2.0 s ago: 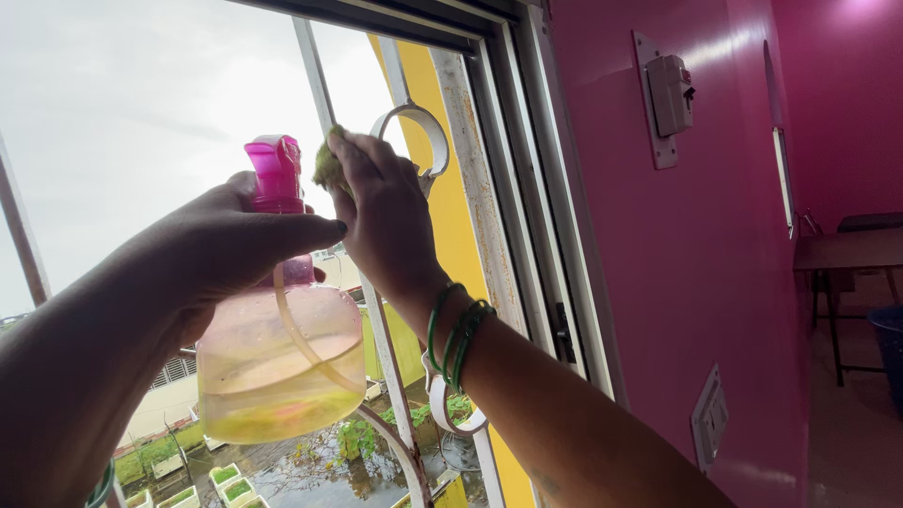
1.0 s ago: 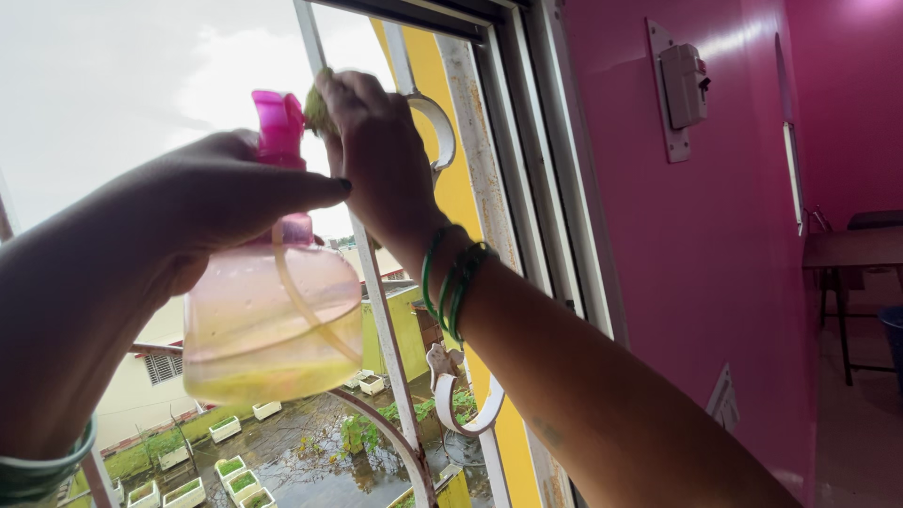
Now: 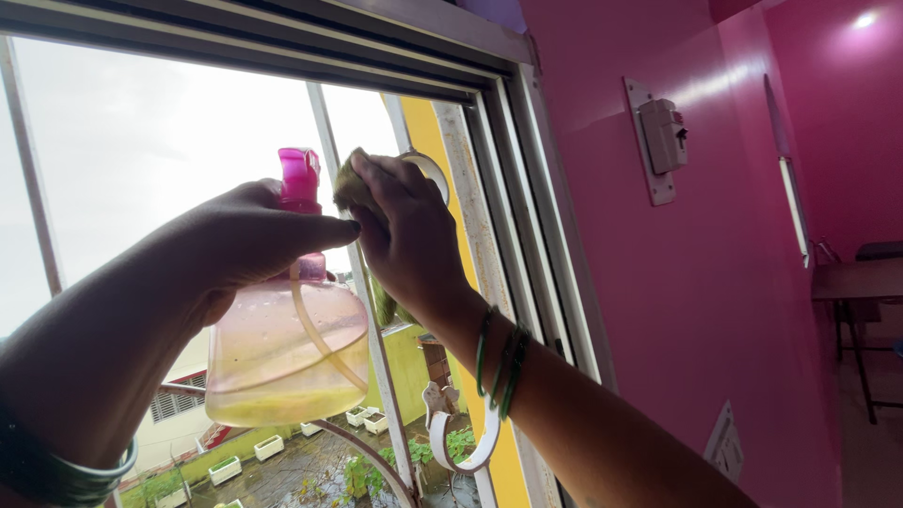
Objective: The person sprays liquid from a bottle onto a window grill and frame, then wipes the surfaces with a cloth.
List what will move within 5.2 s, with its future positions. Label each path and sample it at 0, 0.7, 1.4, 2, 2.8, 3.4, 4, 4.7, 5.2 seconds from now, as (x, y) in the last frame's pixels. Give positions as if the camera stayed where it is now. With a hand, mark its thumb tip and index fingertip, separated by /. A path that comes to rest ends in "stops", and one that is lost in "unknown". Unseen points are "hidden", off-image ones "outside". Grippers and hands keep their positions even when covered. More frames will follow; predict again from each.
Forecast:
clear spray bottle with pink nozzle: (292, 310) (272, 260) (273, 255) (279, 261) (291, 304) (319, 293) (313, 260) (336, 240) (323, 241)
olive green cloth: (354, 190) (344, 187) (325, 115) (333, 111) (379, 172) (378, 181) (437, 183) (393, 154) (384, 149)
left hand: (357, 225)/(338, 236) (336, 195)/(316, 203) (341, 181)/(325, 192) (353, 194)/(337, 200) (363, 233)/(335, 229) (388, 230)/(374, 234) (372, 189)/(360, 204) (388, 172)/(379, 188) (381, 176)/(376, 188)
right hand: (357, 210)/(359, 158) (344, 211)/(339, 164) (332, 141)/(331, 112) (338, 141)/(333, 109) (388, 188)/(374, 153) (377, 180)/(371, 158) (437, 139)/(431, 120) (396, 146)/(388, 118) (379, 128)/(371, 93)

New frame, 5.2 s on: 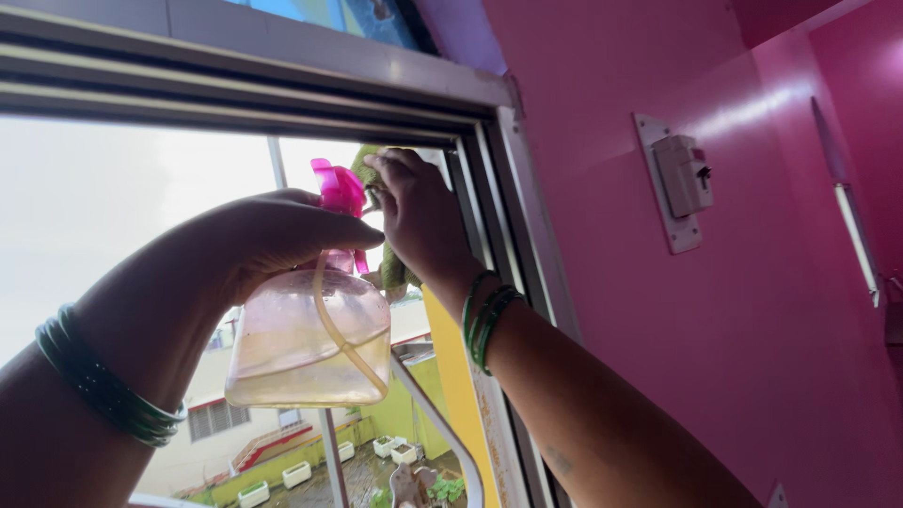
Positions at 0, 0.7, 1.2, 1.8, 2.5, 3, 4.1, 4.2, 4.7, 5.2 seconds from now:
clear spray bottle with pink nozzle: (316, 298) (307, 318) (331, 329) (336, 337) (314, 344) (290, 357) (288, 382) (287, 384) (298, 404) (297, 405)
olive green cloth: (381, 205) (409, 238) (420, 255) (423, 268) (399, 274) (392, 275) (372, 228) (372, 230) (368, 264) (374, 272)
left hand: (374, 235)/(371, 244) (372, 252)/(358, 256) (397, 272)/(389, 272) (409, 281)/(393, 282) (388, 282)/(373, 277) (361, 295)/(349, 289) (355, 315)/(350, 308) (357, 314)/(354, 307) (364, 322)/(361, 318) (366, 334)/(357, 323)
right hand: (376, 186)/(368, 154) (409, 230)/(395, 200) (432, 242)/(415, 204) (434, 253)/(417, 212) (408, 287)/(403, 269) (412, 280)/(396, 247) (393, 234)/(367, 201) (394, 231)/(372, 201) (374, 252)/(354, 260) (369, 260)/(357, 265)

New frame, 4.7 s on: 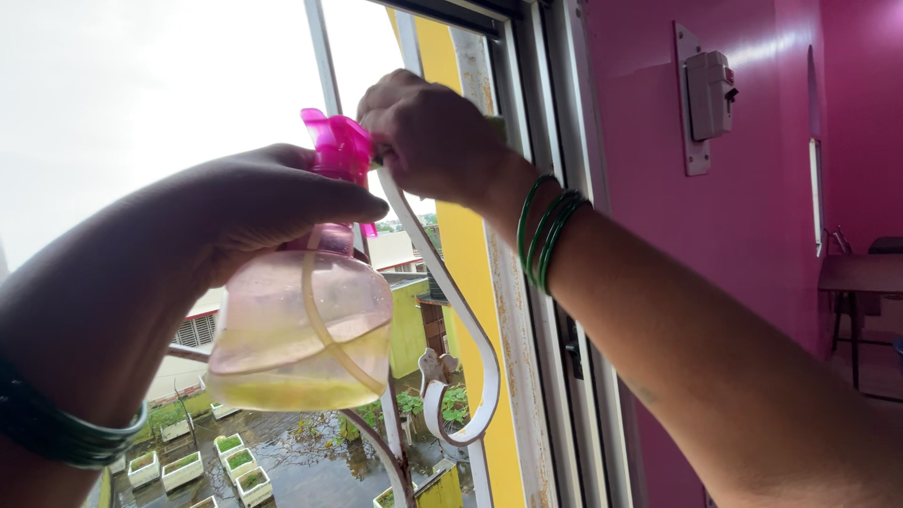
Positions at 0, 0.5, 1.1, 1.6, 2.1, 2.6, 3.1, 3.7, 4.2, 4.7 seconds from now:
clear spray bottle with pink nozzle: (309, 282) (307, 284) (302, 296) (290, 299) (300, 315) (294, 330) (305, 326) (294, 313) (302, 330) (309, 327)
olive green cloth: (381, 150) (386, 160) (379, 163) (380, 215) (470, 186) (474, 215) (475, 221) (479, 213) (490, 224) (419, 254)
left hand: (382, 205)/(374, 204) (382, 218)/(368, 210) (381, 220)/(370, 211) (358, 212)/(343, 197) (344, 232)/(332, 226) (357, 243)/(348, 239) (371, 240)/(359, 229) (370, 224)/(355, 207) (390, 236)/(371, 205) (374, 238)/(352, 225)
right hand: (388, 137)/(366, 144) (382, 146)/(369, 150) (383, 149)/(358, 146) (380, 201)/(360, 185) (378, 222)/(367, 209) (375, 256)/(367, 237) (366, 253)/(354, 215) (389, 238)/(362, 208) (400, 261)/(385, 241) (426, 258)/(401, 231)

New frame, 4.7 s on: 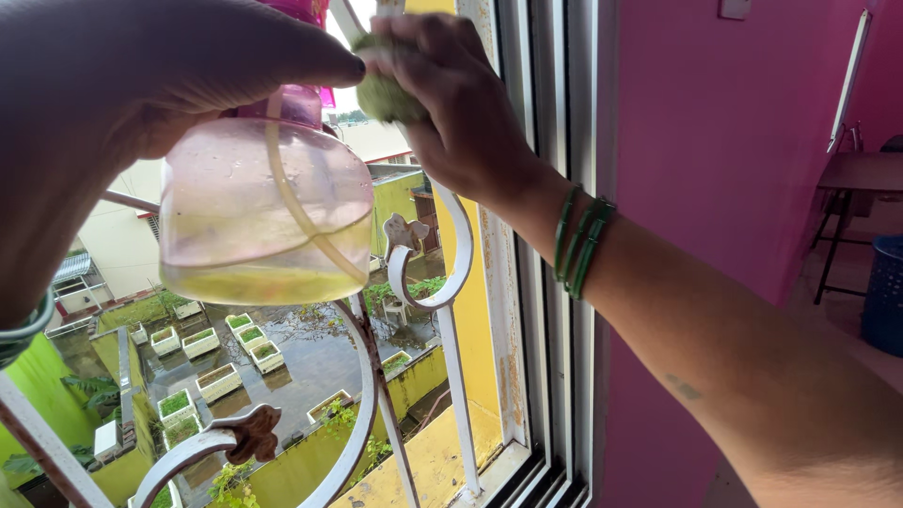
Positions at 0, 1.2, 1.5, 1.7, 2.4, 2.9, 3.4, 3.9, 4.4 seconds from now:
clear spray bottle with pink nozzle: (268, 169) (267, 180) (273, 175) (270, 185) (290, 244) (289, 264) (287, 262) (296, 252) (295, 271)
olive green cloth: (391, 87) (390, 68) (400, 112) (405, 138) (406, 139) (401, 151) (382, 105) (401, 54) (426, 126)
left hand: (334, 61)/(311, 49) (324, 80)/(311, 65) (340, 77)/(328, 59) (335, 85)/(318, 72) (354, 146)/(345, 132) (356, 168)/(341, 162) (363, 171)/(346, 176) (353, 155)/(348, 159) (366, 172)/(347, 177)
right hand: (400, 96)/(367, 53) (368, 74)/(387, 28) unknown

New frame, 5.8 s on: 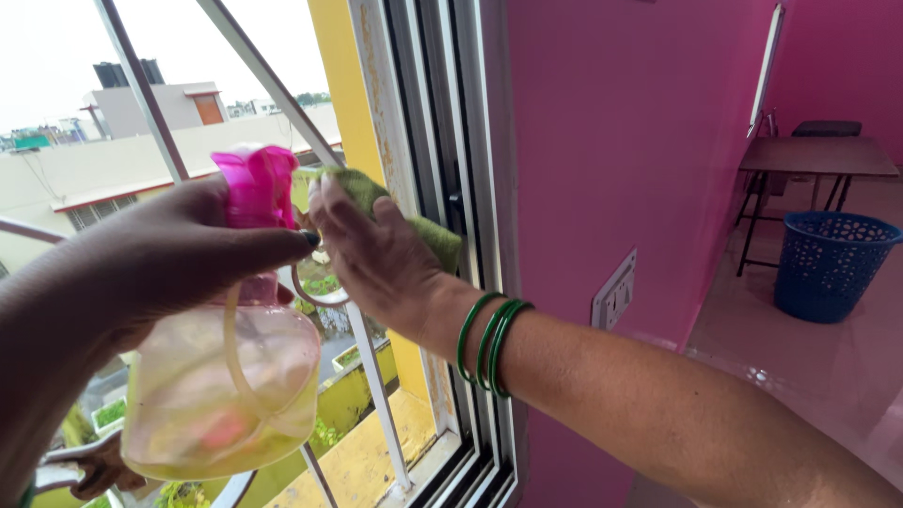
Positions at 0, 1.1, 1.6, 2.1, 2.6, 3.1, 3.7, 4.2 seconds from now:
clear spray bottle with pink nozzle: (230, 336) (249, 458) (305, 502) (329, 488) outside outside (345, 503) (360, 498)
olive green cloth: (367, 200) (344, 315) (383, 299) (342, 329) (351, 348) (359, 354) (353, 327) (343, 304)
left hand: (301, 241)/(290, 245) (310, 362)/(297, 352) (334, 423)/(316, 415) (325, 449)/(312, 425) (347, 468)/(299, 366) (343, 476)/(315, 376) (372, 450)/(350, 376) (389, 439)/(360, 378)
right hand: (353, 245)/(337, 209) (356, 295)/(342, 290) (349, 294)/(335, 290) (336, 309)/(317, 283) (344, 323)/(320, 284) (353, 321)/(317, 286) (364, 322)/(334, 299) (366, 308)/(357, 301)

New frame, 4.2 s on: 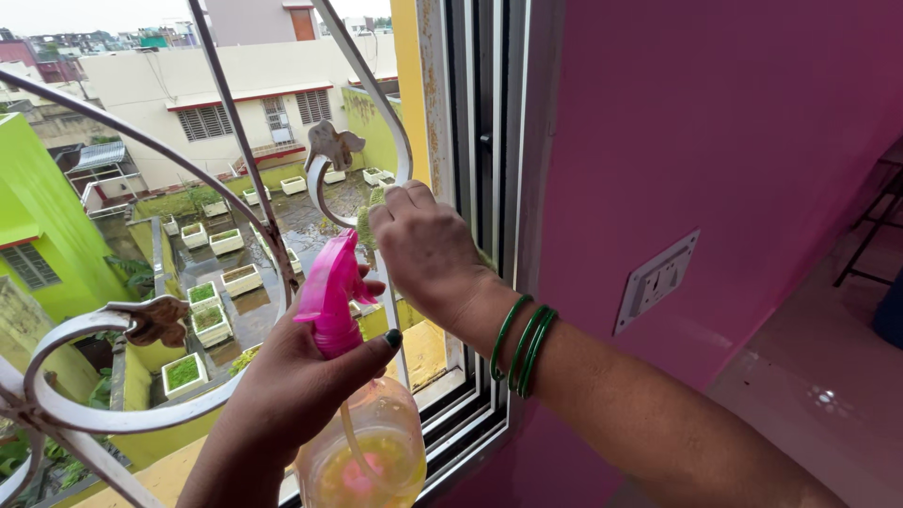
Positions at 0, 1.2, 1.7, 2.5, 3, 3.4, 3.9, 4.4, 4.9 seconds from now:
clear spray bottle with pink nozzle: (353, 395) (328, 390) (311, 381) (311, 396) (326, 406) (324, 412) (322, 407) (310, 416) (308, 422)
olive green cloth: (372, 220) (336, 198) (318, 168) (326, 156) (334, 195) (323, 170) (321, 190) (312, 180) (373, 237)
left hand: (388, 349)/(375, 291) (360, 344)/(342, 270) (343, 333)/(333, 280) (342, 349)/(314, 261) (364, 358)/(336, 274) (355, 365)/(327, 285) (352, 367)/(319, 276) (340, 380)/(313, 300) (341, 381)/(312, 303)
right hand: (394, 228)/(387, 220) (349, 235)/(319, 208) (328, 198)/(296, 181) (341, 140)/(297, 132) (342, 157)/(290, 118) (353, 174)/(320, 128) (341, 195)/(310, 146) (345, 200)/(304, 165) (339, 277)/(337, 266)

